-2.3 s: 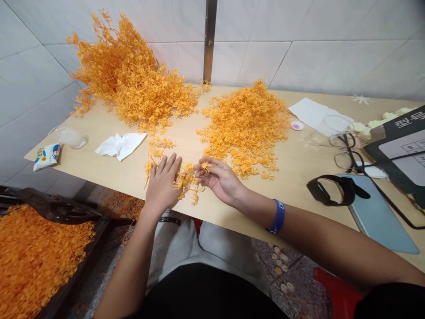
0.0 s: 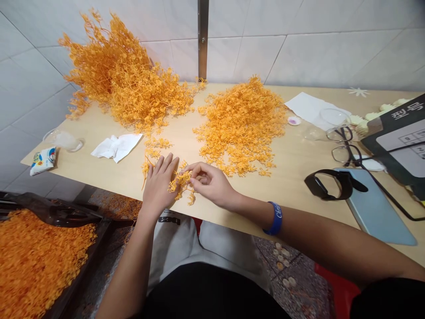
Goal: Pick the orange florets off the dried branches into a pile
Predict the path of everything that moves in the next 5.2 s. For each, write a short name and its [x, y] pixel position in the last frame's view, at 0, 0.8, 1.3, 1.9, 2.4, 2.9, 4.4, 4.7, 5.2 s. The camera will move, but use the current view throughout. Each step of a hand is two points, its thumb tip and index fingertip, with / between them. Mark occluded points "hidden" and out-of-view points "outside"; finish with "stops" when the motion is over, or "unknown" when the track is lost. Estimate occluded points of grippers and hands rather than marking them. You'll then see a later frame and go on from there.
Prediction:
orange dried flower sprig: [175, 179] [169, 181] [169, 180] [170, 179] [169, 179] [163, 176] [156, 180] stops
left hand: [179, 177]/[178, 159] [178, 180]/[180, 169] [188, 187]/[187, 185] [181, 181]/[182, 185] [181, 182]/[183, 181] [181, 181]/[182, 161] [182, 181]/[187, 182] stops
right hand: [190, 180]/[194, 180] [189, 179]/[184, 172] [186, 177]/[187, 180] [186, 177]/[187, 180] [181, 183]/[193, 186] [183, 182]/[194, 191] [186, 180]/[195, 190] stops

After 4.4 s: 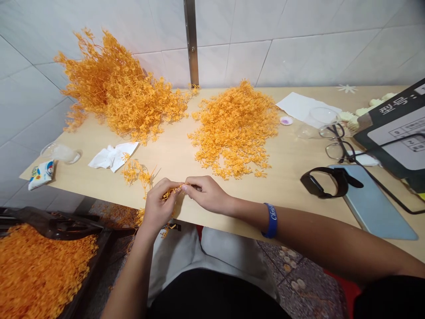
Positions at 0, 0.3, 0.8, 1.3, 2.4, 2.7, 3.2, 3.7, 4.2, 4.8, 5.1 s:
left hand: [179, 188]/[183, 188] [179, 187]/[183, 189] [180, 188]/[184, 187] [182, 187]/[182, 184] [182, 185]/[183, 183] [172, 181]/[176, 178] [173, 179]/[173, 173] [178, 181]/[180, 171] [177, 184]/[179, 165] [173, 184]/[174, 170] [172, 181]/[171, 166]
right hand: [182, 186]/[191, 196] [182, 185]/[190, 196] [183, 185]/[190, 195] [187, 182]/[185, 181] [190, 167]/[195, 172] [178, 189]/[180, 199] [182, 186]/[176, 185] [180, 186]/[182, 194] [182, 183]/[183, 189] [186, 181]/[177, 170] [184, 181]/[180, 177]

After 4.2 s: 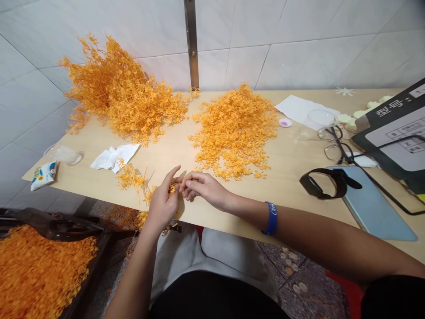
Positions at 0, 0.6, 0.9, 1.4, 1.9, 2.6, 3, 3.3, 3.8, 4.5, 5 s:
left hand: [178, 185]/[179, 166] [173, 185]/[174, 171] [173, 182]/[172, 167] [179, 185]/[176, 165] [181, 187]/[186, 184] [184, 188]/[188, 191] [182, 186]/[181, 177] [177, 183]/[177, 174] [174, 184]/[177, 174] stops
right hand: [183, 183]/[184, 190] [187, 182]/[178, 170] [185, 182]/[181, 178] [181, 189]/[180, 182] [185, 182]/[187, 180] [182, 184]/[185, 186] [187, 176]/[188, 176] [192, 172]/[189, 162] [191, 175]/[188, 160] [181, 189]/[174, 178] [183, 182]/[185, 185]

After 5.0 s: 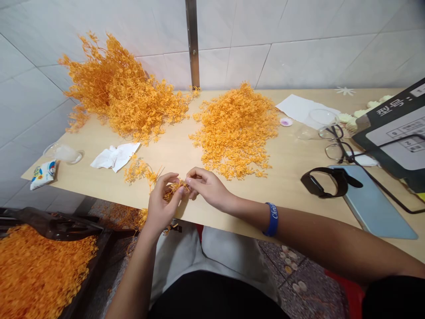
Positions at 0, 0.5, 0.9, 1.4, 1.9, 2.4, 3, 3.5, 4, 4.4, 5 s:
left hand: [182, 187]/[178, 176] [178, 182]/[179, 180] [183, 185]/[181, 177] [185, 186]/[183, 184] [183, 185]/[185, 185] [180, 181]/[181, 175] [176, 182]/[176, 172] [180, 183]/[182, 183] [184, 186]/[186, 179] [174, 185]/[177, 175] [182, 196]/[186, 176]
right hand: [184, 181]/[187, 183] [191, 186]/[187, 183] [179, 188]/[183, 190] [185, 180]/[186, 186] [184, 182]/[188, 187] [195, 173]/[191, 172] [194, 185]/[183, 182] [193, 182]/[184, 179] [184, 186]/[188, 187] [186, 184]/[188, 188] [179, 195]/[183, 200]

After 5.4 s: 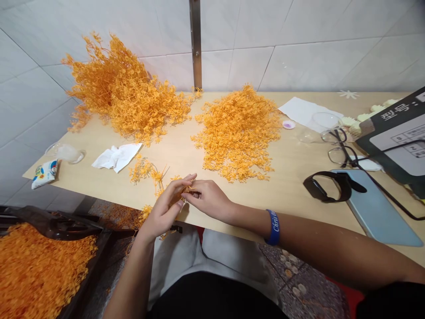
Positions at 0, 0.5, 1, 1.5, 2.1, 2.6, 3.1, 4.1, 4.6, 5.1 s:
orange dried flower sprig: [159, 186] [158, 186] [156, 186] [155, 186] [152, 186] [154, 186] [151, 189] [159, 190] [165, 191] [171, 192]
left hand: [184, 199]/[191, 186] [186, 194]/[189, 177] [186, 187]/[184, 188] [185, 187]/[184, 185] [177, 188]/[175, 171] [185, 188]/[182, 172] [173, 183]/[177, 172] [172, 186]/[164, 174] [176, 190]/[180, 177] [182, 193]/[186, 182]
right hand: [182, 194]/[185, 202] [186, 190]/[186, 196] [185, 188]/[187, 191] [190, 181]/[187, 184] [193, 183]/[183, 177] [184, 190]/[182, 186] [180, 204]/[176, 195] [185, 198]/[180, 196] [186, 191]/[178, 182] [183, 195]/[186, 187]

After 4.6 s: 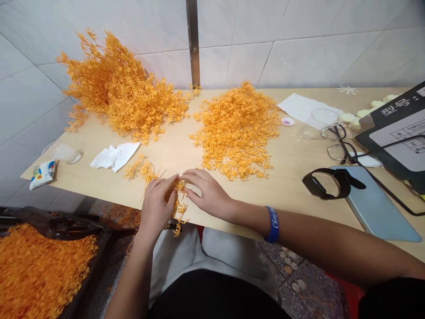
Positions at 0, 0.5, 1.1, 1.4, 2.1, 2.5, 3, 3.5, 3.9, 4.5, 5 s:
orange dried flower sprig: [163, 191] [170, 191] [179, 195] [183, 197] [186, 198] [184, 200] [182, 203] [181, 206] [175, 208] [161, 189] [161, 190]
left hand: [175, 189]/[179, 176] [180, 192]/[185, 181] [181, 191]/[183, 191] [181, 191]/[183, 192] [181, 187]/[182, 186] [179, 191]/[178, 197] [177, 192]/[173, 205] [178, 191]/[174, 208] [164, 190]/[164, 204] [144, 177]/[146, 186] [145, 178]/[147, 185]
right hand: [185, 190]/[177, 181] [182, 194]/[184, 186] [187, 186]/[184, 188] [187, 186]/[184, 189] [191, 184]/[188, 186] [186, 189]/[185, 191] [185, 189]/[183, 192] [186, 187]/[185, 191] [184, 198]/[181, 203] [203, 171]/[190, 171] [209, 166]/[195, 165]

